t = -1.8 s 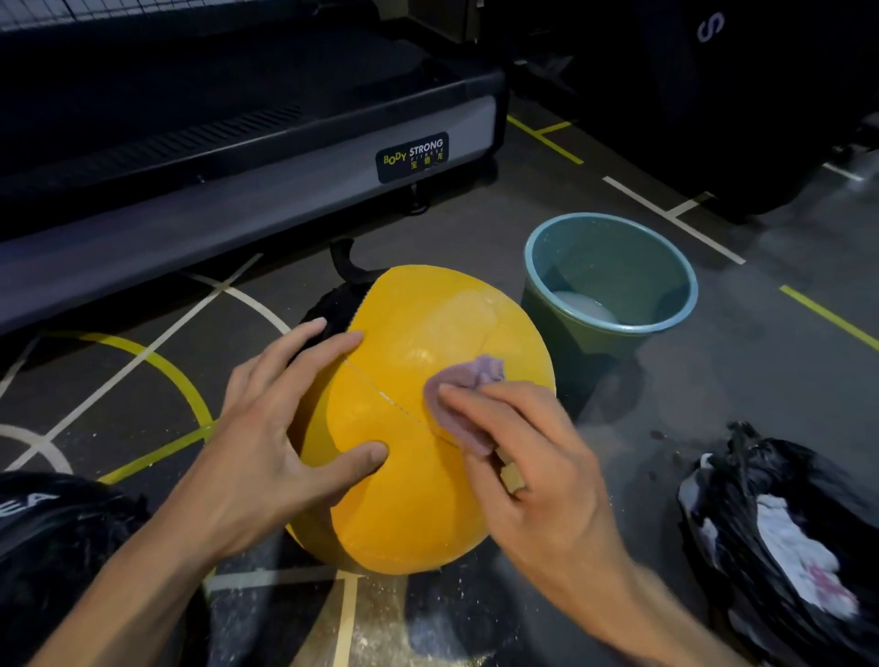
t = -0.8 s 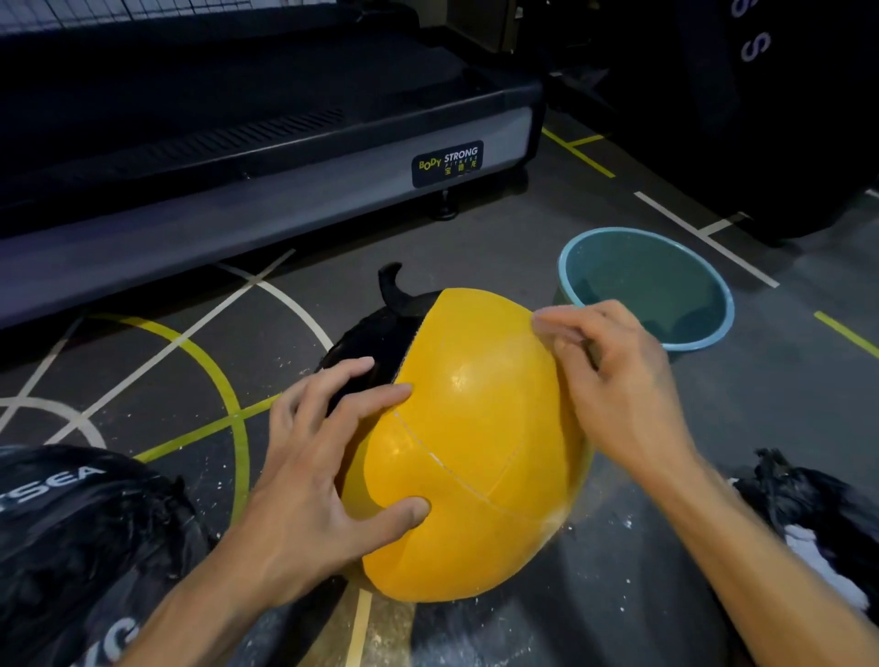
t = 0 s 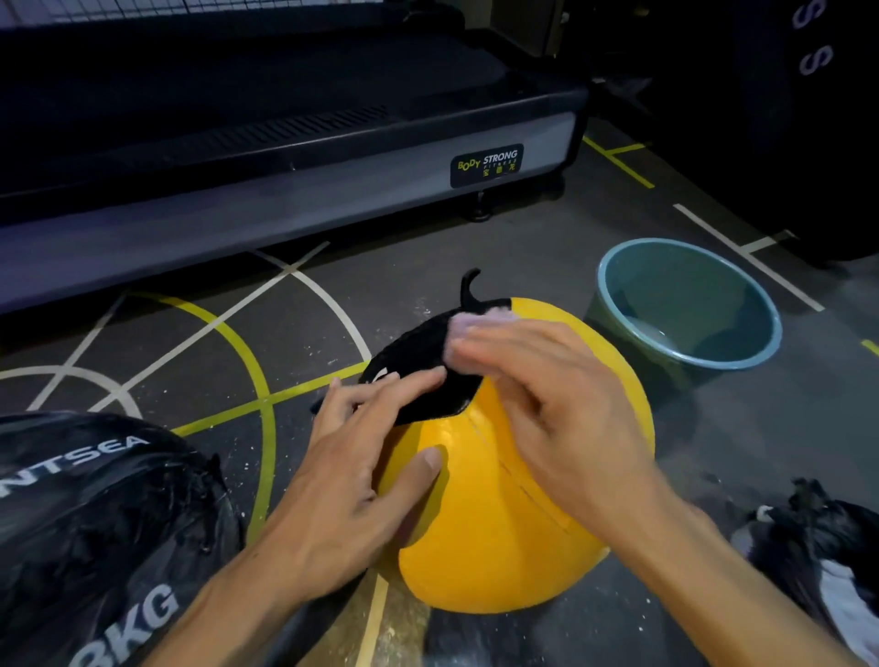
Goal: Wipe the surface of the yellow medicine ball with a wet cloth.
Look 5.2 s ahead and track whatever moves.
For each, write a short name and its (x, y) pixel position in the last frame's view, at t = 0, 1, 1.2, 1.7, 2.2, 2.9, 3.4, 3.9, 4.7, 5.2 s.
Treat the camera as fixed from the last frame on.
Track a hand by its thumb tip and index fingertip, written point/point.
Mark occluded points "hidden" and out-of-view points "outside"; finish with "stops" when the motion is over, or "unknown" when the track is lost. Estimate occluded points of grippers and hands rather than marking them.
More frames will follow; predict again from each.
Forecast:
yellow and black 2KG medicine ball: (505, 454) (499, 473) (504, 474) (520, 478) (514, 484) (506, 495) stops
pink-purple cloth: (475, 331) (557, 291) (560, 345) (585, 363) (510, 338) (489, 396) (535, 354) (580, 383) (556, 395) (587, 376)
left hand: (437, 454)/(438, 366) (428, 476)/(439, 437) (440, 478)/(450, 436) (466, 490)/(473, 445) (456, 494)/(463, 453) (442, 520)/(445, 483) (446, 518)/(448, 482) (446, 516)/(449, 480) (450, 518)/(455, 478) (451, 513)/(456, 473)
right hand: (493, 368)/(459, 345) (591, 293)/(557, 281) (592, 296)/(557, 283) (593, 317)/(551, 328) (550, 337)/(508, 351) (515, 364)/(475, 379) (607, 276)/(556, 274) (604, 338)/(568, 277) (562, 339)/(594, 293) (578, 317)/(562, 207)

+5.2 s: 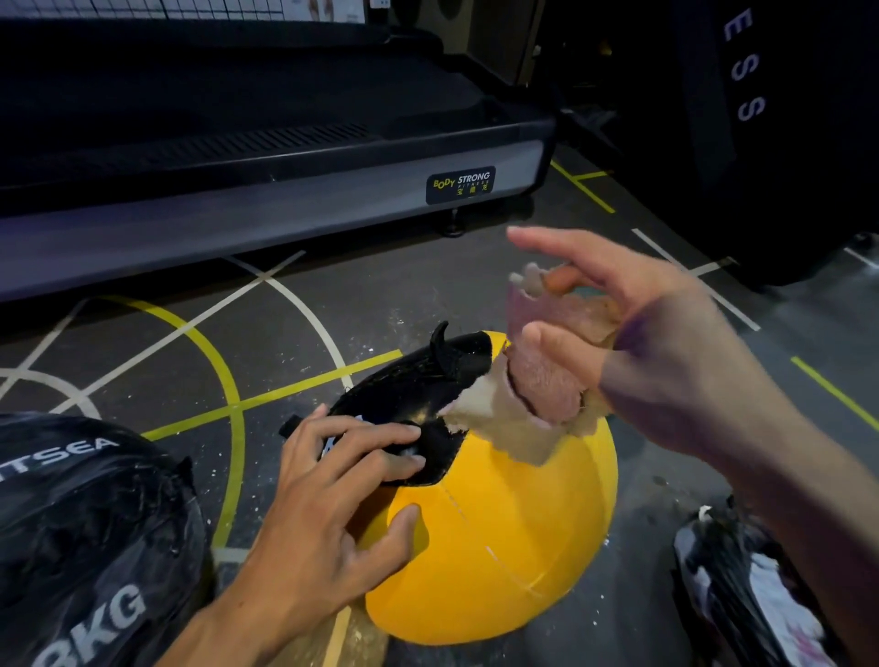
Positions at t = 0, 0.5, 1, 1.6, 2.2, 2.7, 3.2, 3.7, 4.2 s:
yellow and black 2KG medicine ball: (468, 487) (468, 487) (468, 487) (471, 489) (476, 509) (486, 522) (513, 525) (543, 541) (555, 558)
pink-purple cloth: (538, 378) (500, 420) (473, 432) (566, 269) (463, 358) (551, 396) (538, 347) (561, 426) (592, 422)
left hand: (418, 505)/(424, 469) (418, 506)/(424, 473) (418, 505)/(427, 468) (423, 507)/(429, 468) (429, 546)/(437, 513) (440, 587)/(452, 564) (504, 573)/(534, 543) (421, 476)/(419, 420) (404, 454)/(402, 472)
right hand: (532, 327)/(519, 233) (521, 337)/(518, 312) (494, 413)/(477, 374) (563, 300)/(585, 296) (498, 374)/(452, 374) (552, 360)/(520, 364) (566, 342)/(520, 340) (588, 415)/(551, 394) (607, 445)/(584, 422)

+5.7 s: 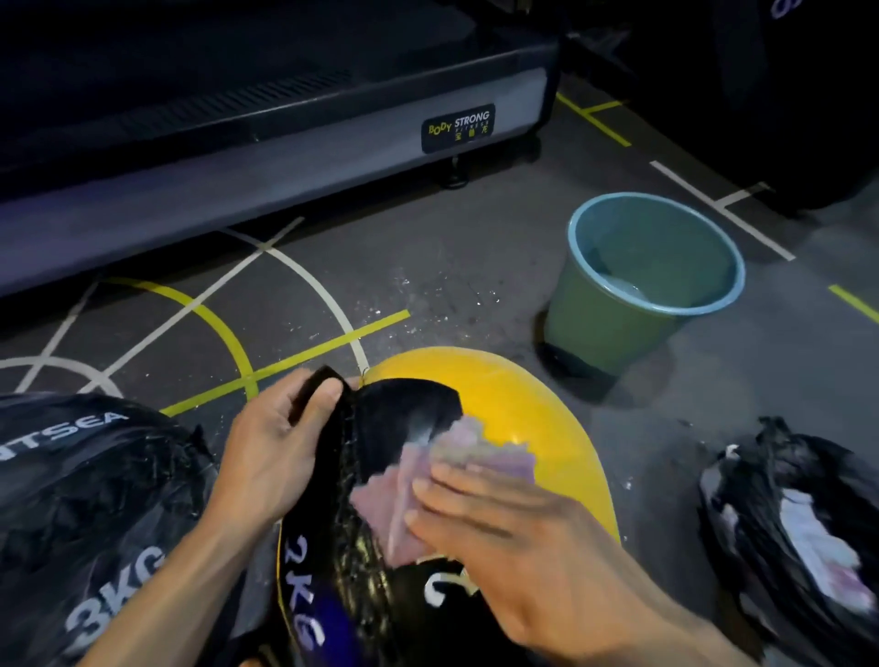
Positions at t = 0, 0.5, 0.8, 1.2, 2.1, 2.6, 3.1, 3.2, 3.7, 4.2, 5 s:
yellow and black 2KG medicine ball: (448, 520) (434, 502) (428, 416) (430, 441) (427, 451) (420, 450) (397, 441) (397, 442) (395, 439) (409, 426) (440, 396)
pink-purple cloth: (437, 481) (470, 421) (533, 370) (462, 352) (520, 300) (549, 336) (534, 361) (546, 384) (520, 359) (541, 502) (591, 394)
left hand: (333, 376)/(355, 384) (339, 360)/(367, 358) (356, 363)/(378, 336) (386, 427)/(406, 387) (406, 459)/(428, 418) (377, 440)/(400, 399) (306, 422)/(337, 397) (310, 406)/(334, 393) (294, 411)/(327, 394) (311, 369)/(345, 357) (305, 426)/(305, 453)
right hand: (471, 530)/(409, 521) (522, 463)/(483, 420) (554, 416)/(541, 373) (476, 400)/(454, 350) (552, 315)/(506, 283) (569, 365)/(553, 322) (552, 405)/(541, 355) (562, 428)/(544, 384) (535, 405)/(528, 354) (557, 506)/(539, 481) (598, 428)/(594, 385)

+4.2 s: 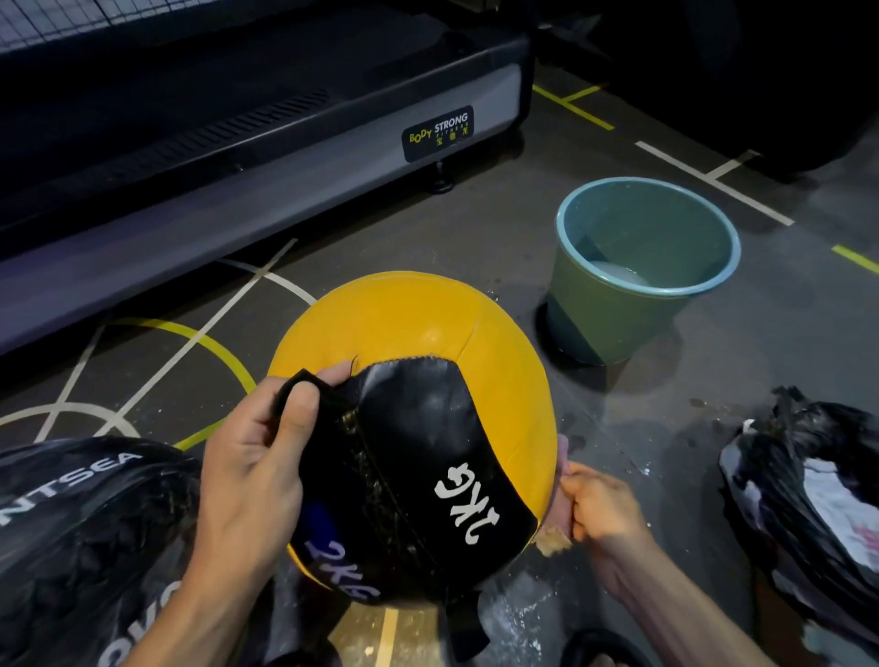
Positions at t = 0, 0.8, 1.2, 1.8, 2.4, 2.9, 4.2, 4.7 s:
yellow and black 2KG medicine ball: (412, 437) (442, 403) (418, 401) (416, 438) (427, 440) (439, 442) (476, 453) (479, 453)
pink-purple cloth: (558, 498) (595, 384) (559, 380) (456, 342) (552, 353) (509, 320) (503, 328) (487, 340)
left hand: (309, 391)/(342, 375) (311, 447)/(314, 474) (415, 384)/(403, 319) (399, 463)/(387, 412) (437, 477)/(432, 428) (477, 484)/(477, 424) (493, 507)/(499, 429) (498, 514)/(512, 434)
right hand: (575, 500)/(553, 476) (605, 418)/(596, 375) (567, 429)/(556, 389) (468, 385)/(439, 338) (578, 388)/(565, 346) (555, 350)/(530, 313) (561, 354)/(519, 320) (530, 371)/(484, 335)

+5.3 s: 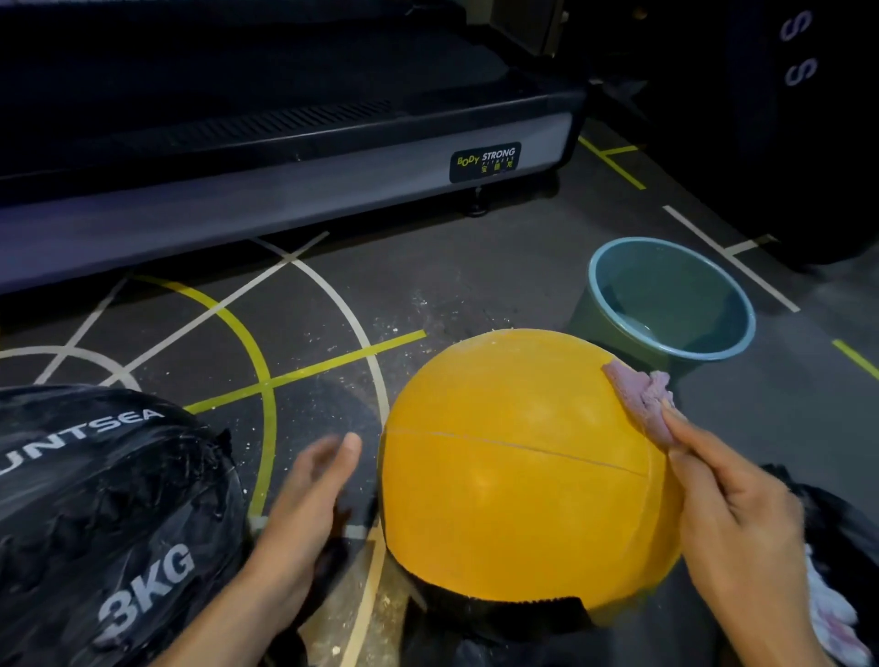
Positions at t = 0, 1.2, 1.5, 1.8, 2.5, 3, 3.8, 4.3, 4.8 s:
yellow and black 2KG medicine ball: (533, 481) (465, 474) (492, 488) (487, 485) (465, 481) (466, 497) (433, 513) (422, 518) (393, 520)
pink-purple cloth: (641, 397) (486, 384) (618, 407) (560, 381) (599, 474) (513, 381) (440, 468) (479, 410) (507, 409)
left hand: (362, 431)/(353, 431) (405, 500)/(344, 388) (462, 540)/(392, 400) (447, 541)/(385, 411) (408, 450)/(398, 342) (436, 512)/(416, 376) (344, 503)/(405, 412) (327, 513)/(387, 424) (271, 495)/(334, 421)
right hand: (680, 447)/(664, 405) (499, 436)/(469, 380) (645, 454)/(634, 408) (585, 426)/(563, 374) (629, 531)/(610, 479) (520, 437)/(519, 367) (404, 578)/(398, 475) (479, 464)/(464, 400) (512, 445)/(497, 392)

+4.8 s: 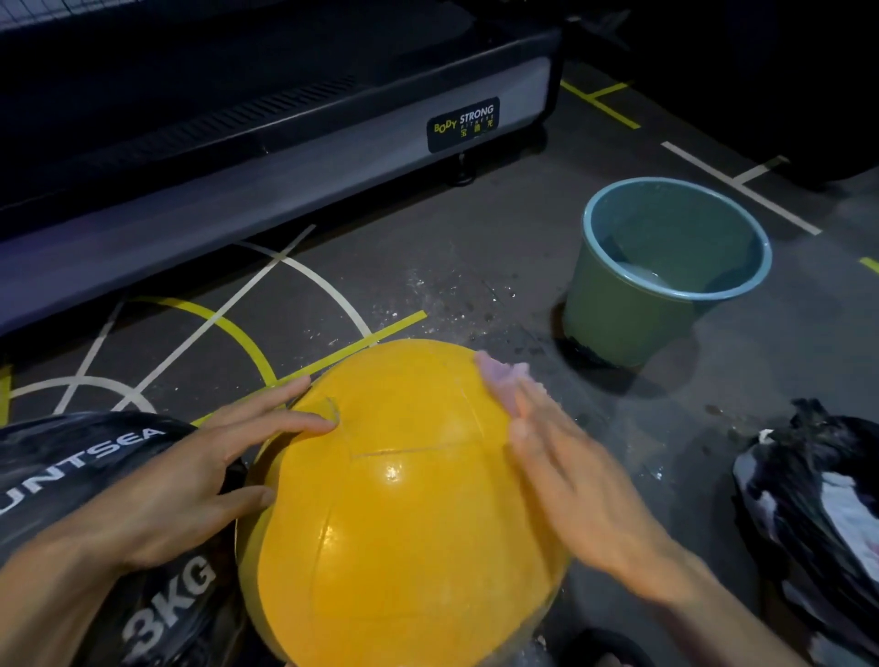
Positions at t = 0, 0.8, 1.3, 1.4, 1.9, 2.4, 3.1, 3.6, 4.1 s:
yellow and black 2KG medicine ball: (404, 509) (420, 506) (445, 413) (453, 391) (465, 406) (455, 410) (447, 426) (436, 445) (452, 464)
pink-purple cloth: (504, 381) (580, 400) (626, 411) (621, 391) (581, 378) (575, 346) (566, 302) (566, 343) (478, 297)
left hand: (277, 499)/(328, 417) (315, 434)/(326, 368) (367, 410)/(330, 248) (373, 416)/(346, 258) (408, 422)/(380, 309) (393, 438)/(365, 329) (378, 474)/(345, 365) (424, 376)/(402, 281) (463, 437)/(424, 321)

